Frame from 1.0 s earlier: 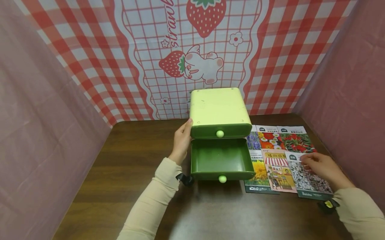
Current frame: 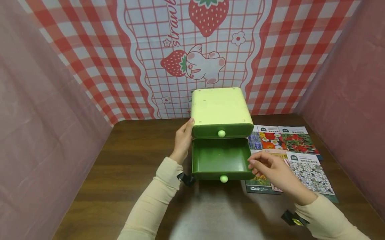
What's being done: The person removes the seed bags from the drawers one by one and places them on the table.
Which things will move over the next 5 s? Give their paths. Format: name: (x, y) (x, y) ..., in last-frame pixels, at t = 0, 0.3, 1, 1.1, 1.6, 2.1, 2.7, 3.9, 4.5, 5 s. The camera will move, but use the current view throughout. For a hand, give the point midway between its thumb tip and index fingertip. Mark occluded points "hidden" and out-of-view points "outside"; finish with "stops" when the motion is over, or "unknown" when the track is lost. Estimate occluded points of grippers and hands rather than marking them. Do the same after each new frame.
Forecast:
green plastic drawer with round knob: (223, 161) (223, 161) (223, 161) (223, 161) (223, 160) (223, 160) (223, 157) (221, 147) (220, 142) (220, 142)
right hand: (252, 161) (243, 173) (230, 183) (228, 183) (223, 180) (223, 178) (223, 170) (220, 151) (220, 146) (220, 145)

